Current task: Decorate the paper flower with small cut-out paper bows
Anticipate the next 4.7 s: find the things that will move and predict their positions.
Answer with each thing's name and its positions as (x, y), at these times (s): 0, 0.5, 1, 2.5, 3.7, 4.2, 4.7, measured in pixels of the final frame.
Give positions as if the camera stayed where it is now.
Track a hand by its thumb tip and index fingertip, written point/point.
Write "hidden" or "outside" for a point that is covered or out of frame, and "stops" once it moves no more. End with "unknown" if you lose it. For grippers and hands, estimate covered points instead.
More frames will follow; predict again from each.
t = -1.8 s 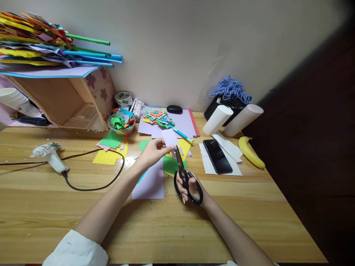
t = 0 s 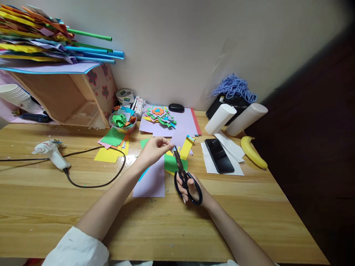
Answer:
small lilac paper with drawn bows: (179, 138) (171, 137) (173, 137) (186, 144) (185, 152) (186, 145) (184, 150)

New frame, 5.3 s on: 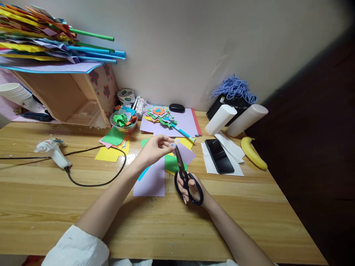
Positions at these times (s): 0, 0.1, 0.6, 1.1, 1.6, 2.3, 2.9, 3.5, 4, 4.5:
small lilac paper with drawn bows: (185, 154) (185, 154) (183, 155) (174, 157) (170, 156) (173, 155) (186, 158) (187, 155) (181, 158) (174, 155)
left hand: (177, 149)/(173, 143) (176, 149)/(173, 143) (175, 151)/(175, 143) (175, 149)/(174, 142) (175, 148)/(173, 142) (177, 144)/(174, 146) (180, 147)/(178, 151) (180, 149)/(177, 152) (178, 147)/(176, 150) (177, 145)/(173, 149)

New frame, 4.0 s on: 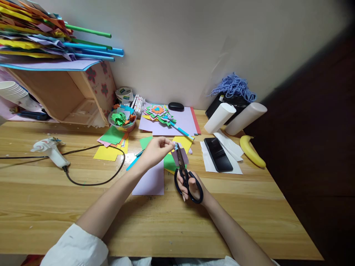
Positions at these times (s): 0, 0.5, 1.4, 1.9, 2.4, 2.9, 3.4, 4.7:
black scissors: (184, 173) (183, 172) (183, 173) (182, 172) (188, 161) stops
small lilac paper with drawn bows: (180, 157) (173, 154) (172, 157) (170, 166) stops
left hand: (176, 145)/(174, 148) (175, 144)/(172, 148) (175, 145)/(172, 148) (170, 142)/(168, 146) (149, 150)/(149, 152) (141, 153)/(144, 151) (144, 153)/(145, 151) (152, 158)/(153, 155)
right hand: (192, 181)/(181, 183) (191, 181)/(180, 183) (193, 182)/(180, 184) (187, 180)/(182, 183) (188, 162)/(191, 160) (201, 153)/(206, 151) (209, 152)/(222, 145) (221, 157)/(225, 154)

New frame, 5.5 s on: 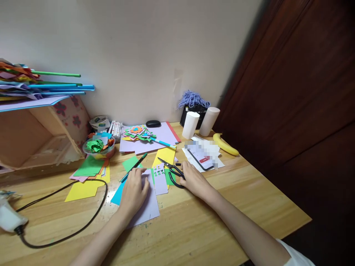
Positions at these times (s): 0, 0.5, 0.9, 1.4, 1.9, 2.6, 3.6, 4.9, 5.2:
layered paper flower on blue stick: (140, 134) (140, 134) (140, 134) (140, 134) (143, 128) outside outside outside outside
white hot glue gun: (8, 216) (8, 216) (8, 216) (8, 216) (8, 216) (8, 216) hidden outside outside
left hand: (147, 177)/(148, 171) (147, 165)/(145, 162) (133, 172)/(136, 170) (130, 168)/(133, 168) (94, 192)/(102, 195) outside outside outside outside
right hand: (183, 177)/(180, 172) (187, 173)/(186, 170) (184, 175)/(184, 172) (172, 150)/(170, 146) (160, 146)/(163, 149) outside unknown

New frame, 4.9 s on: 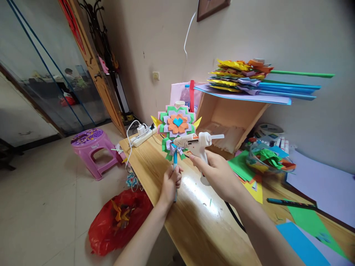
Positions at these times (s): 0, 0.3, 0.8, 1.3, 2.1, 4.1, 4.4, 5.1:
layered paper flower on blue stick: (177, 130) (177, 130) (177, 130) (177, 130) (178, 130) (200, 119) (298, 113) (337, 157)
left hand: (179, 166)/(181, 172) (180, 166)/(181, 173) (180, 166)/(180, 172) (179, 166)/(180, 172) (180, 167)/(181, 173) (202, 181)/(199, 191) (300, 202)/(278, 209) (328, 221)/(305, 227)
right hand: (192, 155)/(198, 168) (192, 155)/(198, 167) (197, 159)/(203, 171) (196, 158)/(203, 171) (196, 156)/(205, 167) unknown

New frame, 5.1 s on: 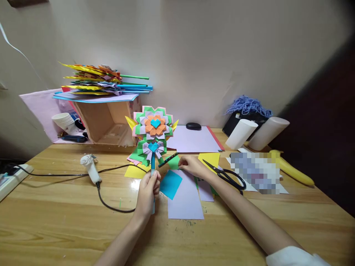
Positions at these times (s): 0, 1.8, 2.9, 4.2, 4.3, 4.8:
layered paper flower on blue stick: (154, 132) (180, 141) hidden (156, 138) stops
small cut-out paper bow: (179, 166) (174, 158) hidden hidden hidden hidden
small cut-out paper bow: hidden hidden hidden (179, 164) (179, 163) (177, 155)
left hand: (159, 171)/(159, 180) (173, 183)/(175, 189) unknown
right hand: (180, 166)/(180, 167) (177, 158)/(178, 159) (198, 140)/(198, 140) (180, 165)/(181, 166) (179, 164)/(180, 165) (179, 159)/(177, 158)

